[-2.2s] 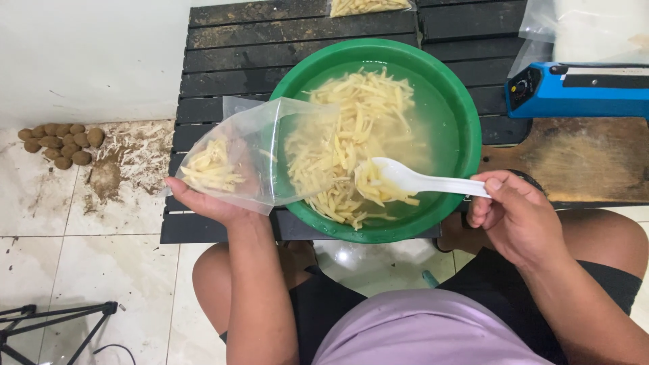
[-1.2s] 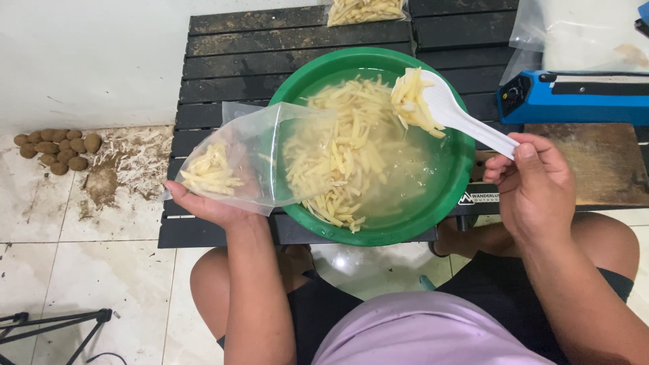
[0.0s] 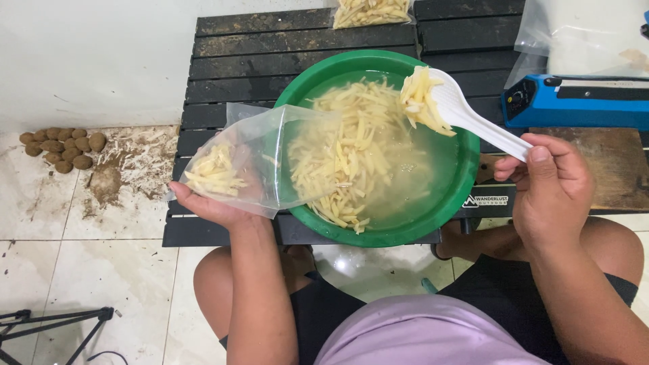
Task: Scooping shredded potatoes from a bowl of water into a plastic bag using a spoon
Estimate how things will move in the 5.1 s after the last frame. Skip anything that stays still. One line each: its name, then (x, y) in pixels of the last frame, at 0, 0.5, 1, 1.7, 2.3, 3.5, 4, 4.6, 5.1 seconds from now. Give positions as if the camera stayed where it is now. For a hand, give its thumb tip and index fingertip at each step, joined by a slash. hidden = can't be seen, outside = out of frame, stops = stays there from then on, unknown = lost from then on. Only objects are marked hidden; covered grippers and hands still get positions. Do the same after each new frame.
white plastic spoon: (469, 120) (473, 116) (477, 115) (482, 111) (474, 115) (480, 101) (483, 97) (455, 117) (463, 123)
spoonful of potato strips: (422, 100) (425, 97) (427, 94) (433, 92) (426, 96) (429, 80) (431, 78) (411, 106) (416, 113)
right hand: (536, 147)/(526, 139) (543, 144)/(532, 136) (547, 142)/(537, 134) (553, 140)/(544, 132) (545, 141)/(535, 133) (549, 130)/(540, 124) (552, 126)/(542, 119) (530, 132)/(519, 128) (536, 137)/(525, 131)

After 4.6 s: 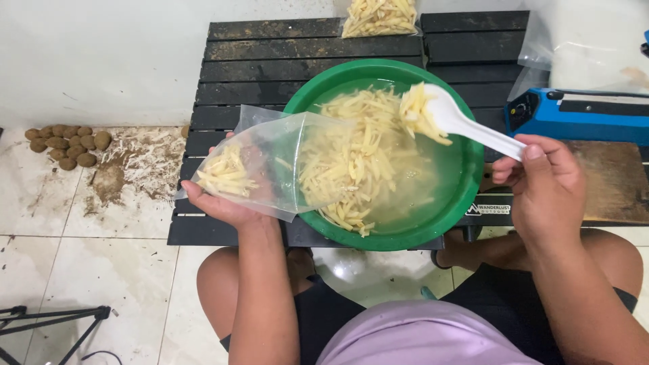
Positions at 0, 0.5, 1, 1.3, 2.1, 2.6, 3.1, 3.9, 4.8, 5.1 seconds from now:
white plastic spoon: (461, 126) (469, 132) (468, 135) (478, 121) (495, 120) (484, 130) (482, 126) (470, 135) (456, 151) (488, 125)
spoonful of potato strips: (419, 114) (423, 120) (423, 125) (430, 106) (443, 105) (434, 119) (430, 114) (423, 128) (415, 146) (437, 113)
right hand: (534, 142)/(523, 138) (540, 147)/(529, 141) (537, 150)/(524, 146) (551, 141)/(541, 136) (571, 142)/(560, 136) (558, 149)/(544, 144) (557, 144)/(542, 139) (543, 146)/(530, 141) (526, 158)/(511, 154) (559, 146)/(546, 141)

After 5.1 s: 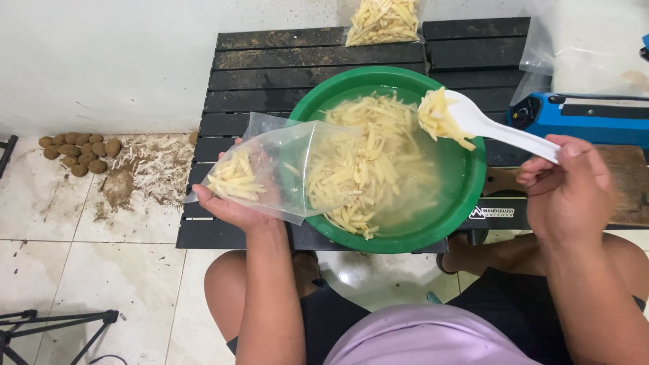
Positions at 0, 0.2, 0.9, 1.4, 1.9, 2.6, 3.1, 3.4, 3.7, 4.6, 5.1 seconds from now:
white plastic spoon: (489, 129) (466, 149) (479, 143) (415, 176) (424, 162) (346, 165) (278, 174) (259, 171) (274, 189) (267, 193) (259, 210)
clear plastic bag with potato strips: (278, 168) (279, 170) (280, 168) (276, 169) (267, 167) (281, 166) (277, 171) (274, 173) (270, 181) (271, 186) (269, 187)
spoonful of potato strips: (439, 118) (425, 144) (428, 135) (364, 178) (378, 165) (301, 170) (240, 179) (243, 179) hidden hidden hidden
left hand: (197, 187)/(223, 158) (196, 189)/(223, 159) (199, 187)/(227, 158) (195, 190)/(221, 159) (188, 191)/(213, 159) (200, 190)/(223, 157) (199, 193)/(222, 157) (192, 197)/(217, 158) (191, 197)/(216, 163) (190, 205)/(210, 163) (191, 205)/(212, 160)
right hand: (560, 148)/(547, 144) (533, 158)/(520, 154) (551, 156)/(537, 151) (490, 174)/(475, 170) (497, 162)/(482, 160) (420, 160)/(403, 152) (321, 174)/(308, 165) (312, 200)/(300, 190) (337, 217)/(318, 211) (314, 228)/(307, 220) (308, 238)/(302, 230)

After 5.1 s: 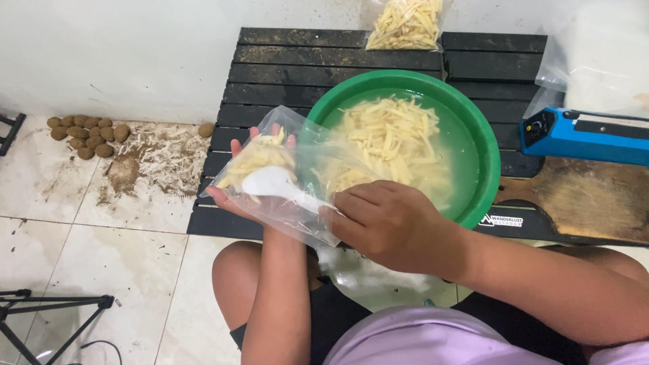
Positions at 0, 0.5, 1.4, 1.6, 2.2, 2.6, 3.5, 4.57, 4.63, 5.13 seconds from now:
white plastic spoon: (289, 191) (305, 167) (296, 164) (299, 162) (384, 185) (493, 162) (440, 128) (452, 161) (458, 162) (463, 174)
clear plastic bag with potato strips: (290, 174) (296, 182) (293, 181) (293, 182) (277, 165) (284, 166) (283, 169) stops
spoonful of potato strips: hidden hidden hidden hidden hidden hidden hidden (408, 158) (414, 157) (421, 160)
left hand: (213, 185)/(237, 143) (210, 190)/(233, 147) (205, 195)/(229, 148) (202, 195)/(226, 149) (202, 195)/(228, 149) (210, 191)/(237, 148) (205, 188)/(227, 150) stops
right hand: (335, 222)/(329, 213) (344, 203)/(339, 199) (336, 196)/(327, 190) (338, 198)/(330, 192) (469, 215)/(470, 205) (554, 183)/(549, 174) (476, 134)/(463, 131) (513, 161)/(500, 158) (522, 167)/(510, 161) (523, 192)/(512, 185)

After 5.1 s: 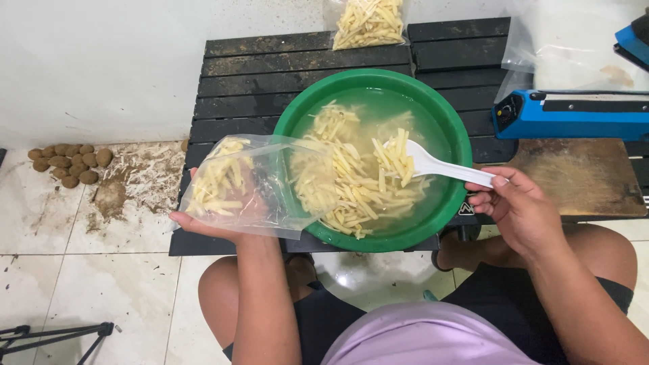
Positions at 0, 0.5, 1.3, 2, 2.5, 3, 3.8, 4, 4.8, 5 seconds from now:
white plastic spoon: (436, 167) (438, 174) (434, 174) (438, 174) (439, 170) (441, 168) (449, 137) (455, 136) (454, 134) (449, 141)
spoonful of potato strips: (394, 157) (399, 162) (398, 154) (406, 147) (408, 143) (405, 145) (410, 114) (414, 111) hidden hidden
right hand: (496, 179)/(484, 173) (489, 190)/(481, 186) (477, 202)/(465, 213) (477, 207)/(470, 222) (476, 206)/(470, 216) (484, 199)/(478, 207) (498, 170)/(490, 180) (505, 165)/(499, 179) (507, 165)/(503, 175) (500, 171)/(494, 173)

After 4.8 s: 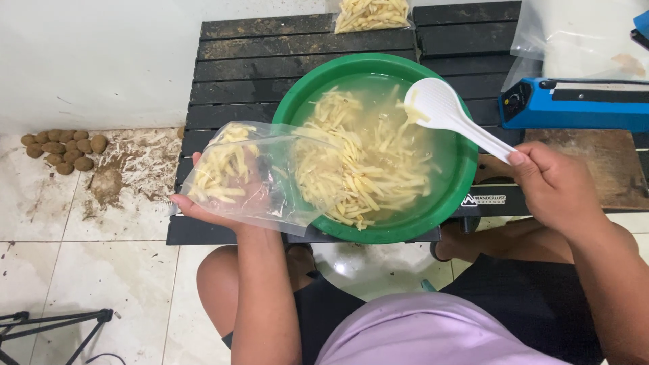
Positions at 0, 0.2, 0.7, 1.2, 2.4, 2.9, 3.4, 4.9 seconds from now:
white plastic spoon: (460, 123) (455, 131) (436, 158) (414, 192) (442, 159) (452, 150) (462, 133) (459, 131)
spoonful of potato strips: hidden hidden hidden hidden (409, 136) (422, 123) (430, 103) (429, 101)
right hand: (515, 156)/(510, 166) (507, 162)/(501, 164) (480, 172)/(488, 183) (465, 192)/(470, 213) (496, 180)/(486, 194) (500, 179)/(492, 190) (512, 163)/(503, 175) (509, 163)/(501, 173)

